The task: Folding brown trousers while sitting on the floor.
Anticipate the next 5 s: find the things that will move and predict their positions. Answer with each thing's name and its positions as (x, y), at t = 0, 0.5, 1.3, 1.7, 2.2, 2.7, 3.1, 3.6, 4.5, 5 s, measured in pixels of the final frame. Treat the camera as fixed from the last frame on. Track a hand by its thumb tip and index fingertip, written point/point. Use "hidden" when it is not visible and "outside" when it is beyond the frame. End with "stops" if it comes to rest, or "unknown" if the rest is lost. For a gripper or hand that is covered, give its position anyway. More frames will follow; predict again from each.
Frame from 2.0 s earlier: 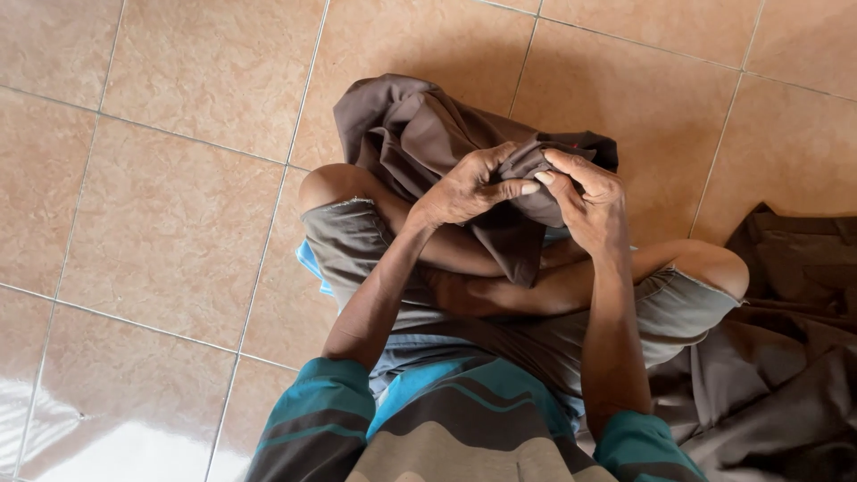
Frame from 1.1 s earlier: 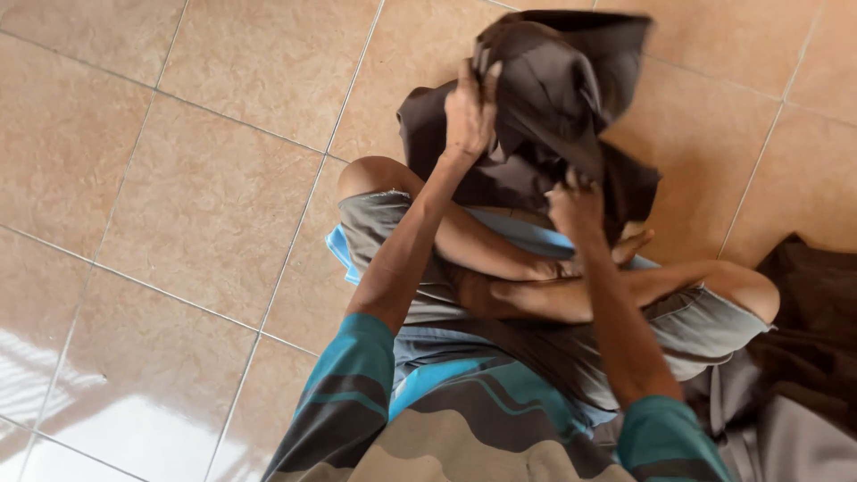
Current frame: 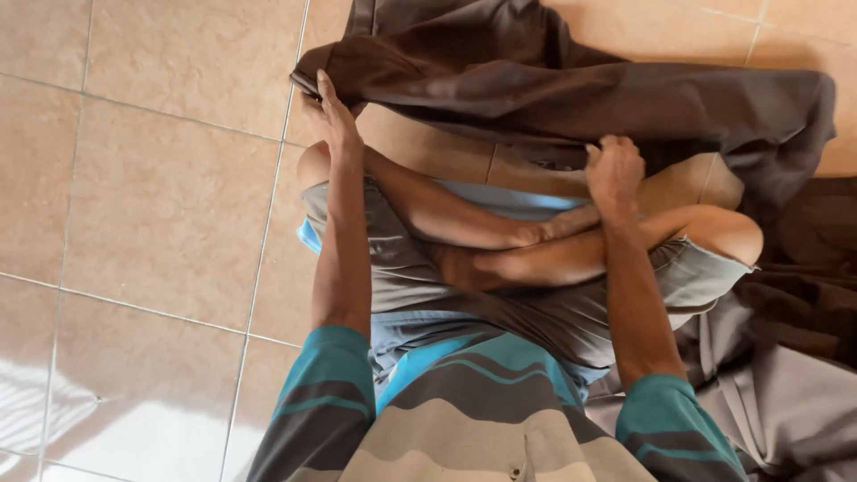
brown trousers: (542, 91) (556, 91) (549, 91) (552, 94) (541, 91) (544, 78) (543, 89) (551, 97) (479, 75) (462, 72)
left hand: (318, 76)/(316, 79) (320, 71)/(317, 81) (316, 75)/(313, 85) (306, 73)/(297, 76) (299, 78)/(289, 86) (299, 76)/(289, 89) (294, 79)/(294, 78) (353, 93)/(355, 85) (358, 11)/outside (310, 33)/(319, 4)
right hand: (592, 150)/(604, 153) (590, 127)/(589, 100) (607, 96)/(599, 89) (599, 141)/(600, 137) (511, 149)/(494, 146) (558, 129)/(557, 136) (578, 160)/(569, 159) (568, 150)/(553, 152) (527, 123)/(534, 130) (604, 121)/(609, 107)

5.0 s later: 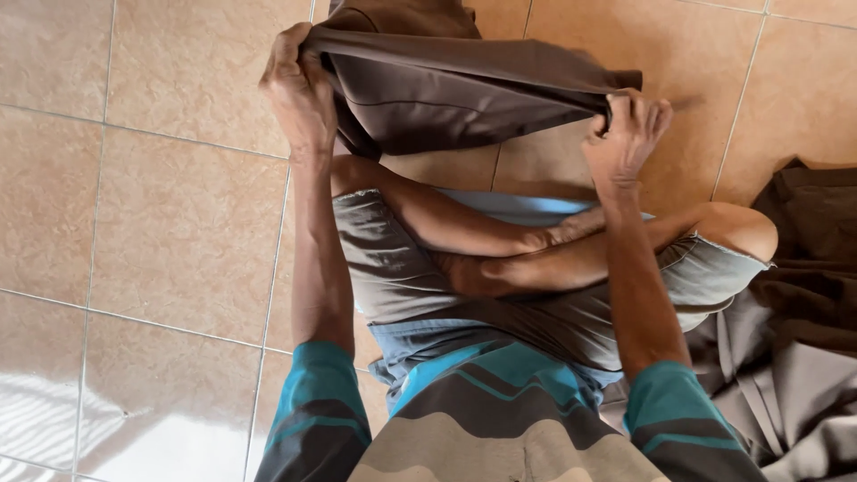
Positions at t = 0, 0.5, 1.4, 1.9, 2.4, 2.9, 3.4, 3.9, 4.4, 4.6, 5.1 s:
brown trousers: (455, 83) (548, 12) (472, 85) (431, 92) (426, 94) (424, 93) (420, 100) (424, 97) (440, 108) (439, 107) (427, 97)
left hand: (306, 56)/(312, 28) outside (405, 141)/(400, 106) (345, 144)/(337, 133) (516, 160)/(517, 98) (391, 74)/(394, 65) (353, 81)/(362, 83) (558, 137)/(566, 108) (402, 113)/(401, 98) (397, 80)/(399, 72) (396, 53)/(410, 51)
right hand: (602, 122)/(606, 108) (820, 66)/(810, 48) (616, 129)/(631, 143) (601, 148)/(621, 137) (594, 139)/(603, 134) (577, 115)/(584, 101) (560, 160)/(577, 145) (664, 117)/(607, 104) (625, 142)/(622, 136) (623, 142)/(626, 150) (607, 140)/(619, 145)

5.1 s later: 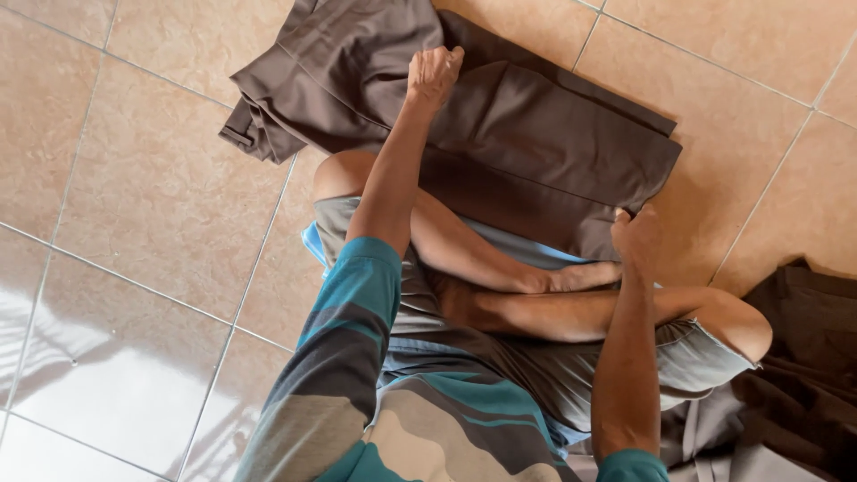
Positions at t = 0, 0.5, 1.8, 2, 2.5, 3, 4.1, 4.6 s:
brown trousers: (455, 120) (461, 120) (473, 121) (484, 124) (475, 125) (489, 123) (471, 120) (444, 116)
right hand: (624, 211)/(634, 217) (618, 212)/(632, 213) (630, 212)/(632, 210) (649, 217)/(651, 214) (646, 222)/(659, 227) (584, 210)/(589, 193) (656, 204)/(665, 200) (605, 179)/(617, 193)

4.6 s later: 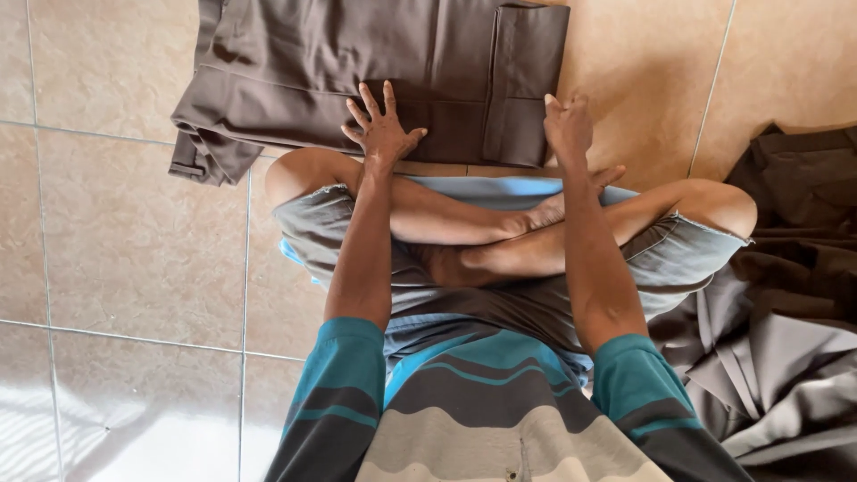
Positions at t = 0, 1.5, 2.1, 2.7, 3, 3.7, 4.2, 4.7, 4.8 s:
brown trousers: (375, 80) (383, 79) (367, 71) (400, 79) (394, 77) (440, 77) (432, 76) (424, 67) (418, 66)
left hand: (425, 133)/(385, 84) (404, 82)/(410, 97) (399, 113)/(381, 107) (439, 126)/(422, 119) (419, 125)/(401, 123) (434, 119)/(422, 111) (409, 107)/(387, 84) (405, 102)/(363, 56) (400, 101)/(359, 55)
right hand: (552, 96)/(568, 107) (460, 79)/(457, 77) (531, 100)/(541, 103) (600, 107)/(603, 118) (583, 100)/(590, 108) (627, 107)/(634, 114) (618, 107)/(628, 111) (605, 102)/(616, 119) (607, 98)/(617, 119)

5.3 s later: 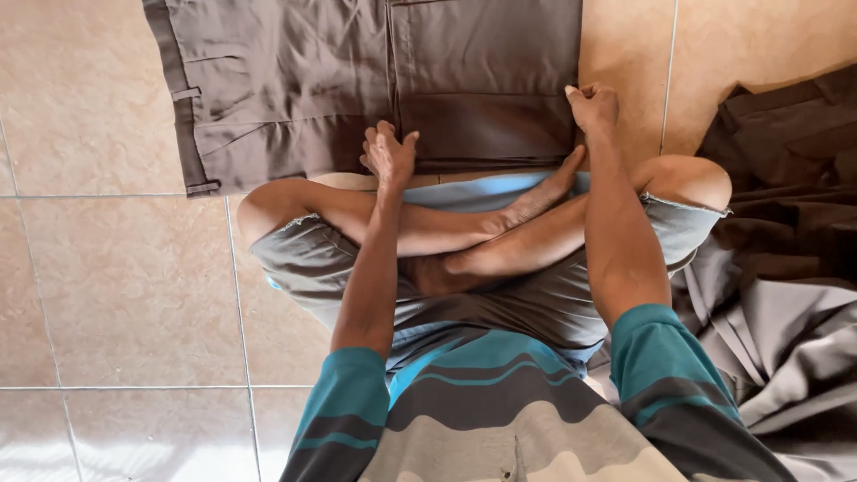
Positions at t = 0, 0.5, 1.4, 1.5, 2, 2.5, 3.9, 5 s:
brown trousers: (375, 83) (376, 83) (375, 95) (376, 94) (375, 93) (385, 92) (376, 63) (400, 68)
left hand: (414, 133)/(392, 135) (389, 120)/(379, 126) (381, 125)/(376, 131) (379, 125)/(375, 129) (384, 129)/(369, 108) (409, 136)/(399, 119) (416, 139)/(414, 140) (327, 121)/(311, 139)
right hand: (569, 89)/(577, 100) (562, 90)/(577, 97) (547, 95)/(572, 92) (546, 95)/(569, 96) (553, 95)/(572, 93) (587, 70)/(597, 75) (485, 75)/(497, 78) (461, 94)/(478, 58)

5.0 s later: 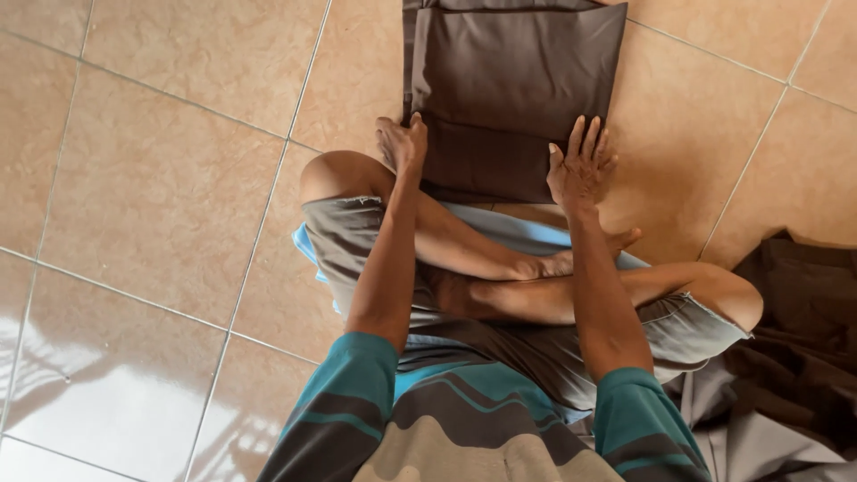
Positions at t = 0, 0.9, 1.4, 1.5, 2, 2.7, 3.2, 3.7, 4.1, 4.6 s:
brown trousers: (509, 96) (517, 102) (549, 63) (545, 76) (521, 92) (545, 91) (540, 91) (558, 111) (558, 108) (562, 114)
left hand: (419, 116)/(395, 125) (486, 41)/(500, 2) (587, 113)/(624, 88) (533, 159)/(562, 142) (441, 139)/(422, 132) (431, 84)/(416, 76) (427, 97)/(419, 91) (484, 165)/(473, 176) (477, 158)/(469, 161) (427, 90)/(419, 81)
right hand: (555, 142)/(584, 117) (612, 60)/(606, 41) unknown

